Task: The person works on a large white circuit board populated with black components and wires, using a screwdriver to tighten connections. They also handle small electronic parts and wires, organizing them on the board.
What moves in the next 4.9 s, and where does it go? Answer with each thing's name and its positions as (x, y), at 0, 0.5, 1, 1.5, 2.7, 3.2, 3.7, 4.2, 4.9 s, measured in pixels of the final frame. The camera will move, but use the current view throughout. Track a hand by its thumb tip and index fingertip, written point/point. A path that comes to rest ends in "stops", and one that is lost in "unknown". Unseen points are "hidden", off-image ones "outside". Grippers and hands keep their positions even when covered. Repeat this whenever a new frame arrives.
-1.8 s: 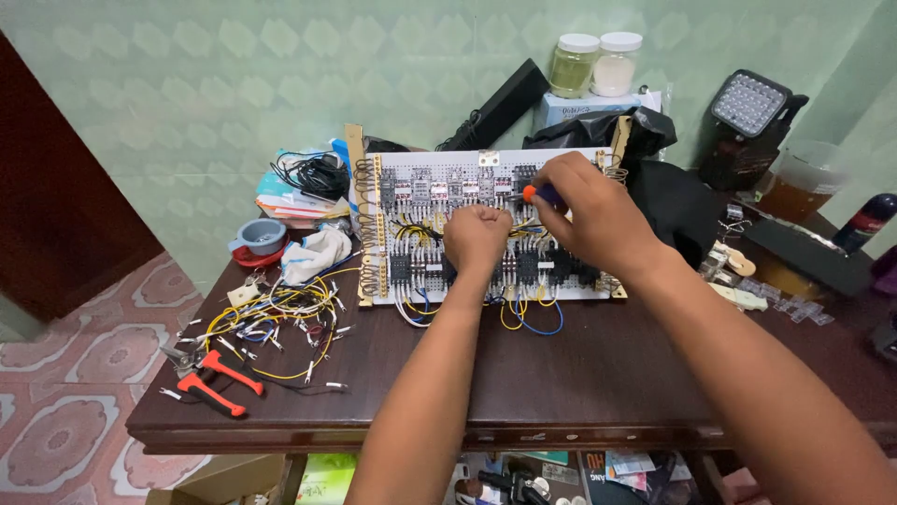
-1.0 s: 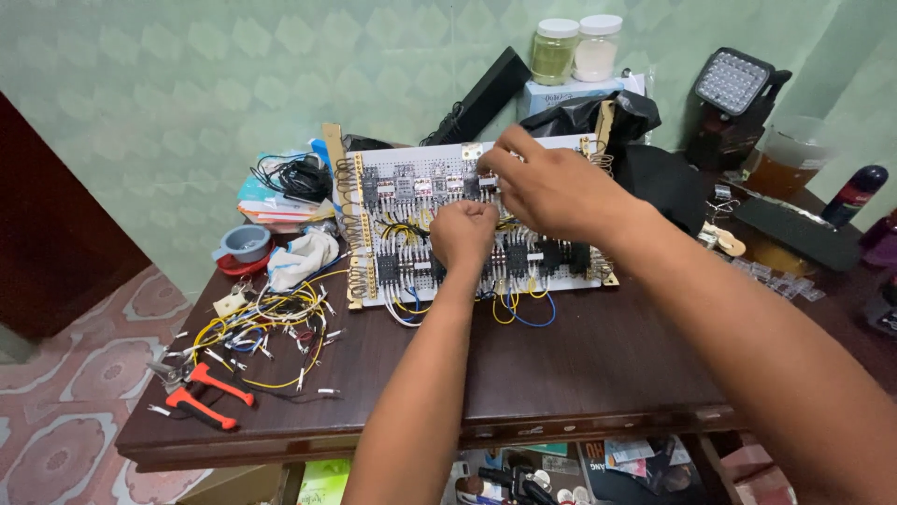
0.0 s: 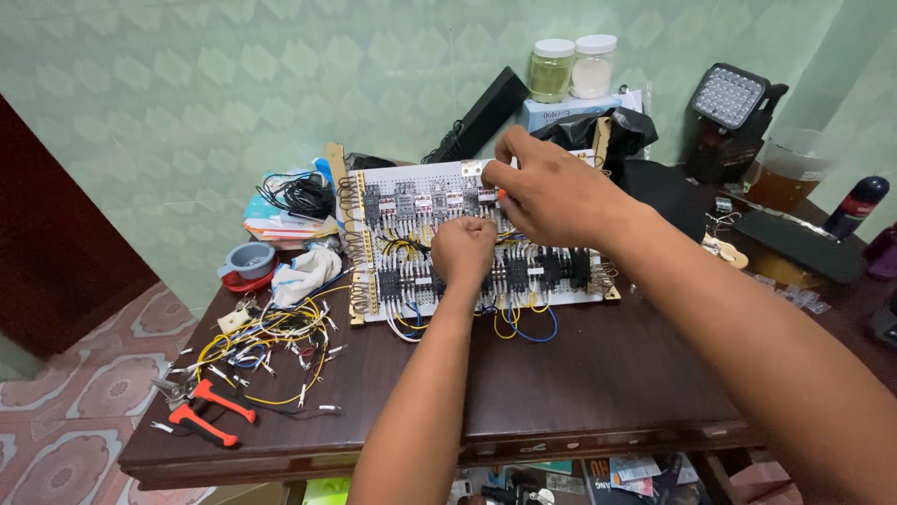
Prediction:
blue and orange screwdriver: (502, 195) (498, 201) (509, 200) hidden (571, 174) (605, 174) (600, 192) (603, 197) (605, 199)
left hand: (491, 230)/(492, 230) (494, 226)/(494, 228) (489, 226)/(491, 227) (494, 221)/(491, 224) (511, 230)/(504, 230) (511, 232)/(496, 235) (502, 226)/(494, 229) (511, 227)/(508, 230) (516, 223)/(509, 228)
right hand: (502, 193)/(498, 182) (503, 193)/(498, 181) (516, 201)/(509, 193) (516, 208)/(508, 199) (561, 168)/(577, 161) (600, 163)/(616, 159) (597, 179)/(608, 172) (600, 185)/(612, 179) (604, 187)/(615, 183)

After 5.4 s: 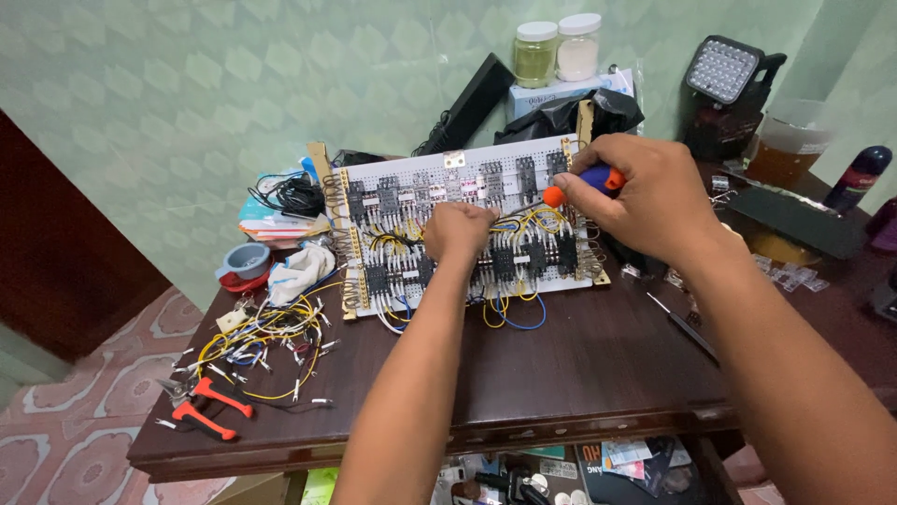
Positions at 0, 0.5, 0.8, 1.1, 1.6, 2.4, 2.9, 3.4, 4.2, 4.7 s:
blue and orange screwdriver: (568, 191) (559, 190) (529, 189) (521, 189) (509, 191) (491, 195) (588, 253) (591, 279) (596, 286) (590, 290)
left hand: (494, 217)/(490, 219) (489, 218)/(490, 219) (489, 214)/(490, 213) (490, 215)/(489, 214) (486, 213)/(485, 212) (486, 213)/(484, 218) (413, 242)/(413, 228) (421, 241)/(412, 225) (422, 244)/(411, 232) (382, 294)/(331, 263)
right hand: (565, 181)/(576, 174) (551, 179)/(563, 176) (519, 187)/(527, 176) (517, 187)/(518, 178) (509, 201)/(508, 195) (487, 196)/(501, 185) (597, 201)/(596, 226) (596, 232)/(588, 260) (597, 234)/(585, 261) (586, 241)/(573, 236)

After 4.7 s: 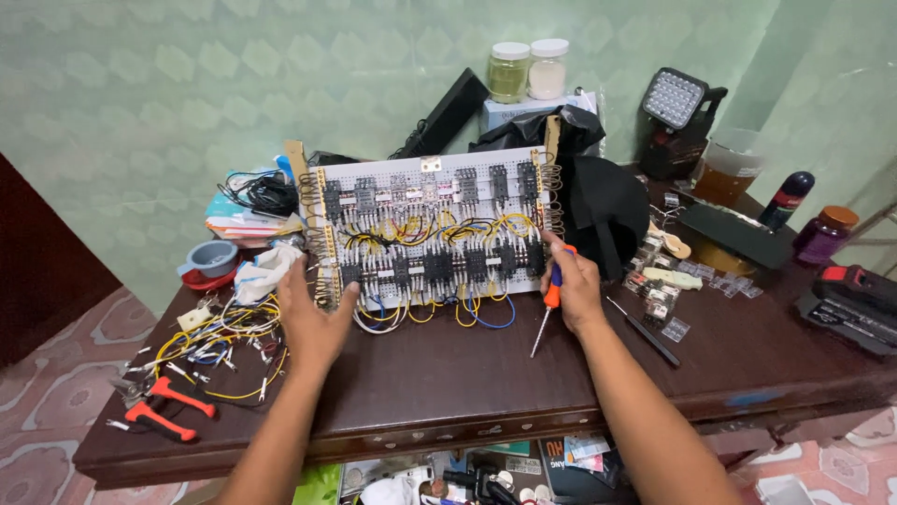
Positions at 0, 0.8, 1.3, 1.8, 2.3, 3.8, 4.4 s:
blue and orange screwdriver: (554, 292) (564, 290) (599, 288) (598, 288) (597, 283) (578, 292) (578, 402)
large white circuit board: (435, 229) (431, 238) (438, 247) stops
left hand: (354, 292)/(304, 259) (301, 289)/(290, 275) (286, 296)/(288, 277) (196, 357)/(208, 350) (282, 356)/(271, 340) (331, 328)/(331, 308) (522, 421)/(515, 391)
right hand: (550, 245)/(538, 241) (558, 244)/(545, 251) (587, 259)/(566, 241) (592, 257)/(590, 263) (597, 235)/(592, 264) (575, 238)/(577, 251) (534, 401)/(535, 402)

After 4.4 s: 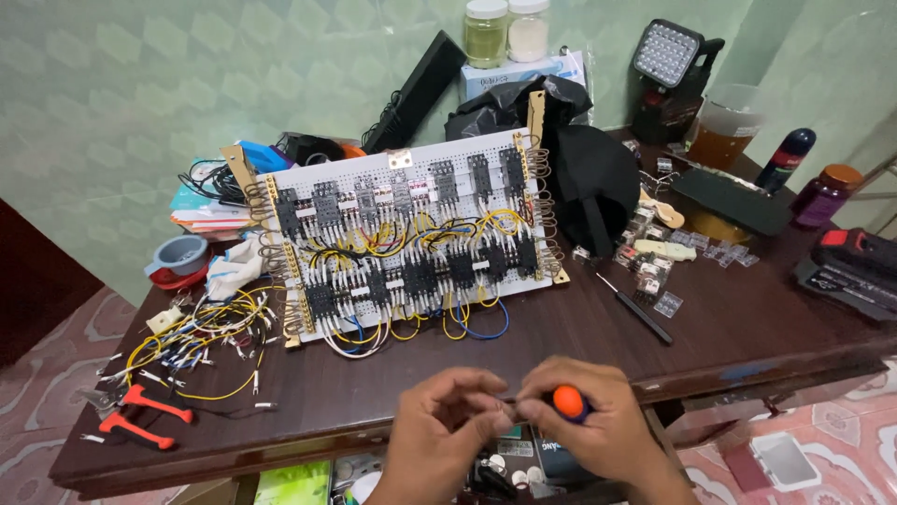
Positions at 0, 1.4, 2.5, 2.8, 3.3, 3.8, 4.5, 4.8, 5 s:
blue and orange screwdriver: (569, 404) outside (580, 486) (621, 471) (668, 458) (668, 455) (675, 313) (618, 196) (577, 167)
short dark red jumper wire: (509, 403) outside (524, 484) (530, 340) (527, 206) stops
left hand: (511, 419)/(504, 387) outside (521, 501)/(518, 500) (533, 361)/(530, 361) (522, 204)/(526, 207) (517, 207)/(523, 213) (518, 206)/(524, 211) (513, 206)/(517, 209) (515, 204)/(517, 208)
right hand: (521, 404)/(523, 405) outside (532, 477)/(535, 468) (590, 437)/(577, 429) (630, 440)/(623, 436) (630, 439)/(620, 437) (654, 292)/(645, 273) (625, 172)/(632, 162) (579, 148)/(587, 148)

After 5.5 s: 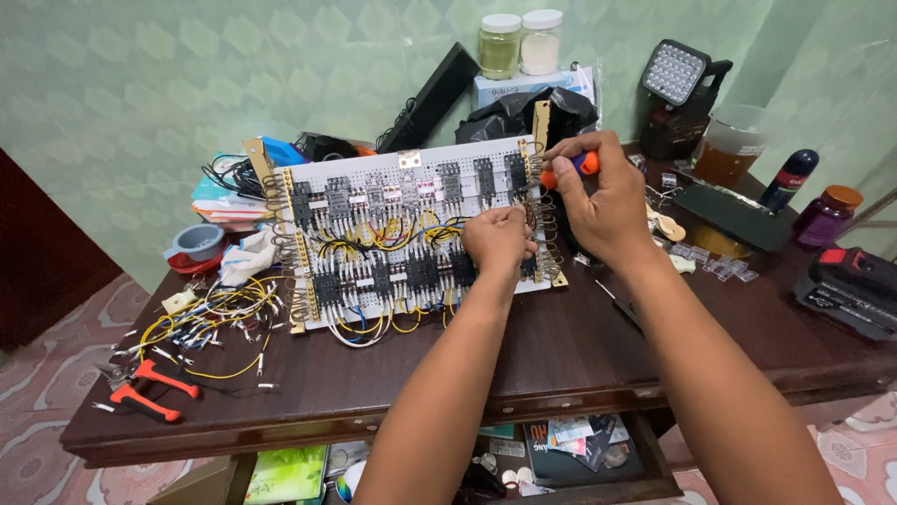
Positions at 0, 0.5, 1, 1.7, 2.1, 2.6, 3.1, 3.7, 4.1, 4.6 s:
blue and orange screwdriver: (561, 173) (549, 177) (531, 186) (549, 186) (573, 168) (611, 182) (570, 244) (557, 249) stops
right hand: (559, 154)/(569, 156) (541, 176)/(542, 164) (528, 194)/(536, 177) (548, 197)/(546, 175) (574, 160)/(574, 134) (644, 110)/(633, 127) (530, 205)/(530, 204) stops

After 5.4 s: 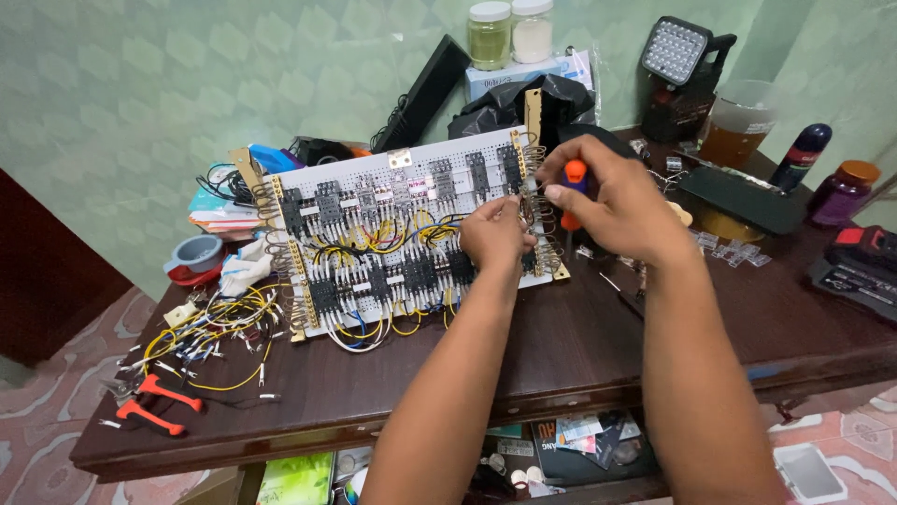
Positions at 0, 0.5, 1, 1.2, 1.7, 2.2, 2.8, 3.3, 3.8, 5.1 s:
blue and orange screwdriver: (572, 205) (545, 164) (541, 174) (535, 179) (533, 174) (531, 176) (583, 177) (601, 164) (585, 162) (554, 171)
left hand: (508, 198)/(507, 198) (510, 199)/(509, 198) (509, 198)/(509, 198) (508, 198)/(509, 196) (509, 199)/(510, 196) (506, 199)/(508, 198) (508, 201)/(508, 200) (520, 215)/(510, 203) (527, 205)/(522, 202) (522, 211)/(519, 199)
right hand: (552, 193)/(547, 163) (534, 154)/(554, 146) (532, 177)/(547, 171) (529, 187)/(537, 177) (537, 185)/(534, 155) (526, 191)/(537, 165) (582, 118)/(591, 151) (613, 128)/(623, 141) (577, 153)/(598, 144) (548, 170)/(549, 155)

